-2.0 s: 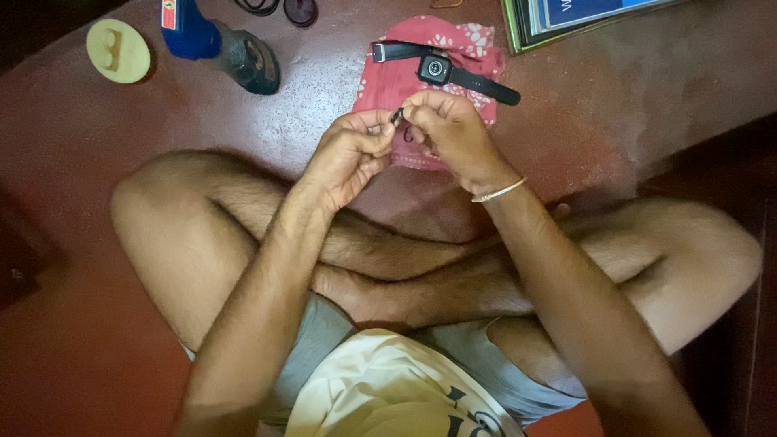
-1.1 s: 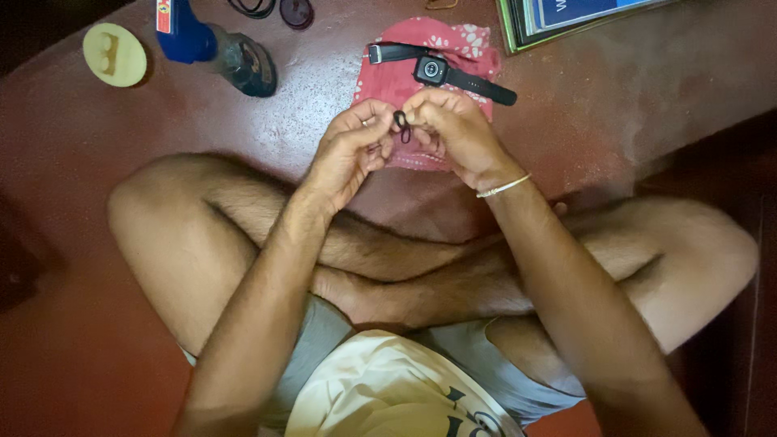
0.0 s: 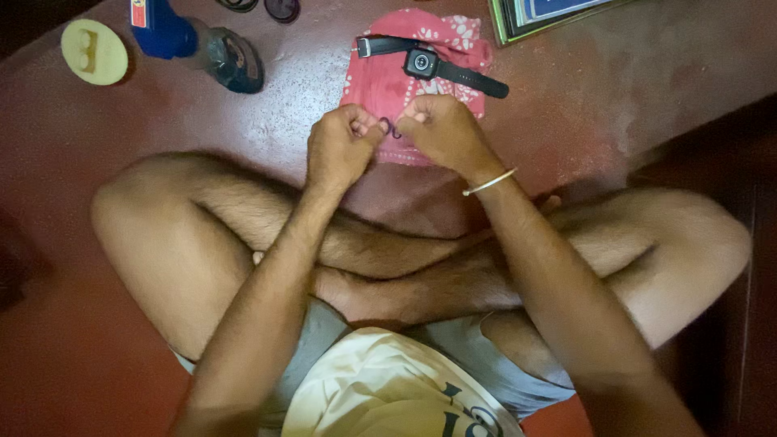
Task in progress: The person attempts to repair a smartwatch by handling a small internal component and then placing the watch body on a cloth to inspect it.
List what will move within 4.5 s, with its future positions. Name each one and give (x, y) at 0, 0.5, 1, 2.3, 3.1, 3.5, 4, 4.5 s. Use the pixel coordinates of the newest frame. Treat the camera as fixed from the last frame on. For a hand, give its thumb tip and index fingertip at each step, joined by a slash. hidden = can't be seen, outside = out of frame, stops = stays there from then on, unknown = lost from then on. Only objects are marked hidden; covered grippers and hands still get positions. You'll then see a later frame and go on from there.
blue spray bottle: (202, 41) (202, 41) (202, 41) (293, 140) (295, 136) (296, 137) (303, 135) (223, 57)
left hand: (382, 129)/(374, 133) (372, 120)/(365, 123) (228, 71)/outside (346, 149)/(346, 125) (341, 145)/(346, 116) (344, 150)/(348, 123) (357, 146)/(353, 121) (256, 38)/(231, 35)
right hand: (400, 123)/(405, 132) (406, 138)/(404, 116) (408, 139)/(410, 111) (419, 140)/(436, 130) (419, 140)/(437, 126) (419, 139)/(434, 129) (418, 143)/(431, 134) (422, 139)/(422, 137)

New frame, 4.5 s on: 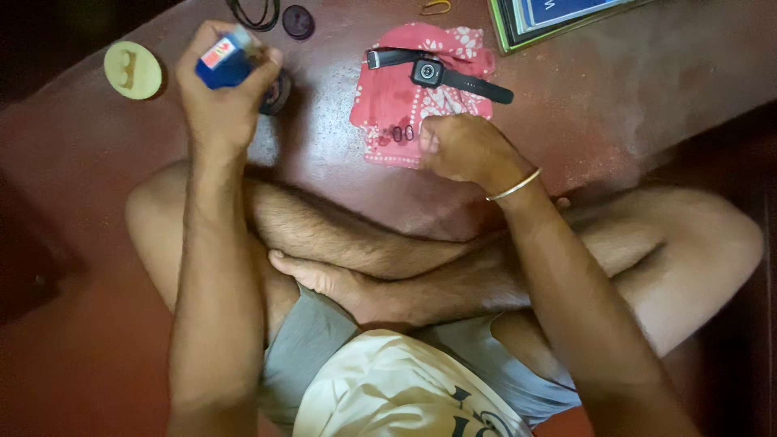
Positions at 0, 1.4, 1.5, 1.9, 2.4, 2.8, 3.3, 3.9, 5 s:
black smartwatch: (426, 72) (426, 72) (426, 72) (426, 72) (426, 72) (426, 72) (390, 101) (372, 69) (435, 90)
left hand: (278, 58)/(256, 55) (390, 123)/(372, 117) (390, 125)/(374, 120) (377, 127)/(372, 116) (378, 135)/(365, 129) (382, 141)/(365, 141) (380, 141)/(367, 134) (374, 140)/(366, 132) (372, 134)/(365, 127)
right hand: (431, 149)/(431, 148) (414, 116)/(423, 114) (399, 126)/(412, 123) (407, 146)/(415, 123) (436, 120)/(433, 123) (471, 75)/(478, 37) (401, 132)/(399, 120) (423, 133)/(427, 123) (477, 102)/(485, 88)

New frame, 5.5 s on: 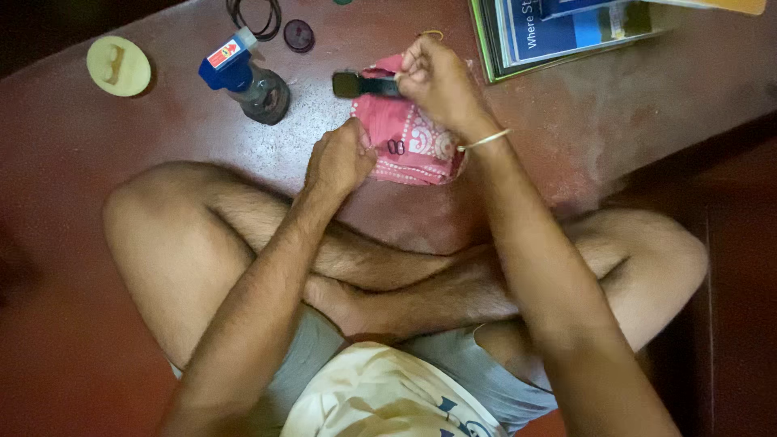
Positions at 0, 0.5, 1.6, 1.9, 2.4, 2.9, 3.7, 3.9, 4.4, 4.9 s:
black smartwatch: (347, 84) (341, 64) stops
left hand: (371, 153)/(362, 147) (383, 149)/(361, 147) (373, 149)/(371, 140) (375, 144)/(376, 143) (367, 143)/(367, 138) (369, 146)/(362, 140) (364, 154)/(351, 138) (364, 152)/(364, 141) (386, 158)/(391, 138) (390, 156)/(389, 144)
right hand: (401, 80)/(406, 72) (447, 83)/(454, 61) (390, 147)/(389, 138) (389, 143)/(383, 137) (393, 145)/(388, 139) (402, 148)/(400, 142) (387, 177)/(399, 151) (412, 137)/(407, 141) (446, 130)/(439, 138) (419, 135)/(419, 131)

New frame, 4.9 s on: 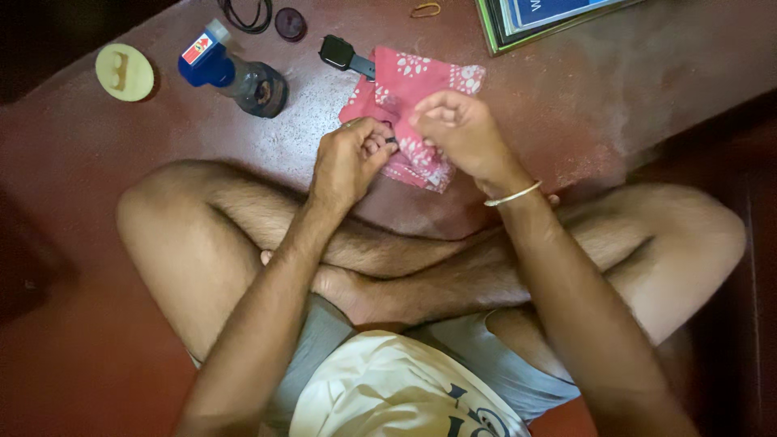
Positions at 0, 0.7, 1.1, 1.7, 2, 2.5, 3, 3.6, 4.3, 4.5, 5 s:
small black strap loop: (392, 141) hidden hidden (387, 121) hidden hidden hidden hidden hidden (391, 136) (389, 131)
right hand: (415, 123)/(415, 119) (398, 132)/(400, 126) (402, 121)/(409, 120) (413, 107)/(414, 99) (395, 124)/(394, 116) (397, 122)/(396, 115) (394, 122)/(397, 113) (398, 120)/(401, 118) (400, 124)/(400, 127) (402, 136)/(397, 137) (406, 115)/(407, 118)

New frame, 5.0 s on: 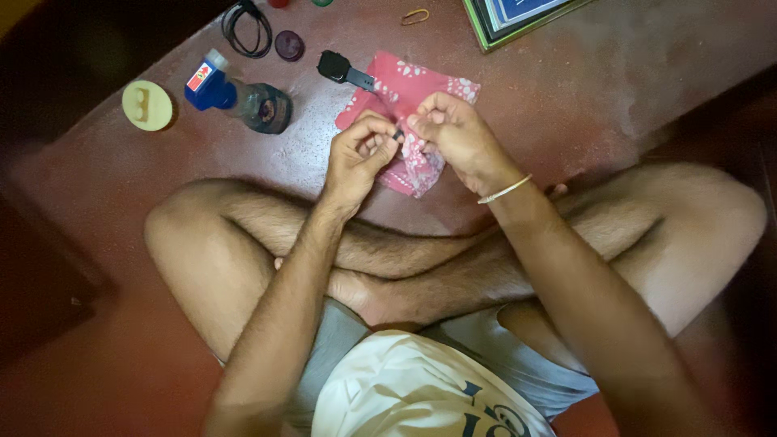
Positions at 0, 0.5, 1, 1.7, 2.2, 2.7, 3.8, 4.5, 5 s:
right hand: (412, 117)/(414, 120) (407, 120)/(402, 114) (406, 132)/(411, 127) (404, 126)/(413, 138) (409, 125)/(410, 124) (408, 121)/(406, 114) (405, 126)/(403, 112) (406, 120)/(409, 111) (413, 114)/(414, 102)

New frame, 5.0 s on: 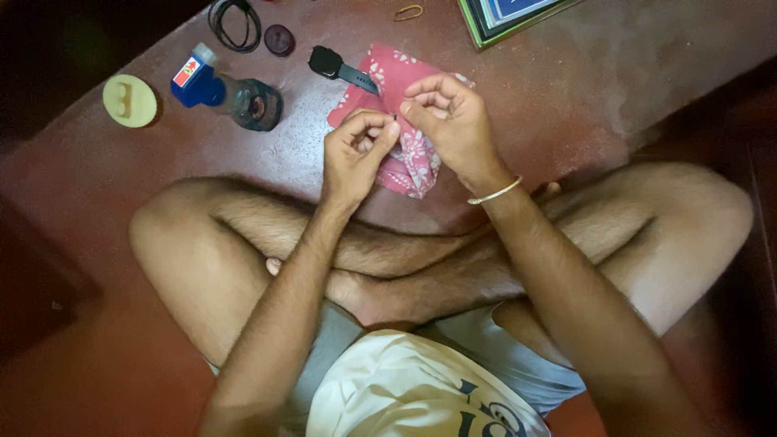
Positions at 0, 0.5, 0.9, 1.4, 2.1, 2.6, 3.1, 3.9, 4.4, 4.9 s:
left hand: (395, 130)/(397, 128) (396, 135)/(397, 125) (398, 130)/(396, 124) (392, 131)/(395, 120) (401, 145)/(398, 136) (405, 137)/(403, 135) (383, 132)/(387, 133) (380, 140)/(388, 138) (394, 135)/(403, 126) (388, 128)/(402, 128)
right hand: (407, 108)/(408, 95) (402, 114)/(404, 99) (403, 114)/(407, 95) (414, 102)/(415, 91) (405, 120)/(398, 116) (411, 103)/(414, 97) (411, 104)/(412, 99) (396, 118)/(392, 118) (396, 130)/(389, 126) (421, 93)/(416, 92)

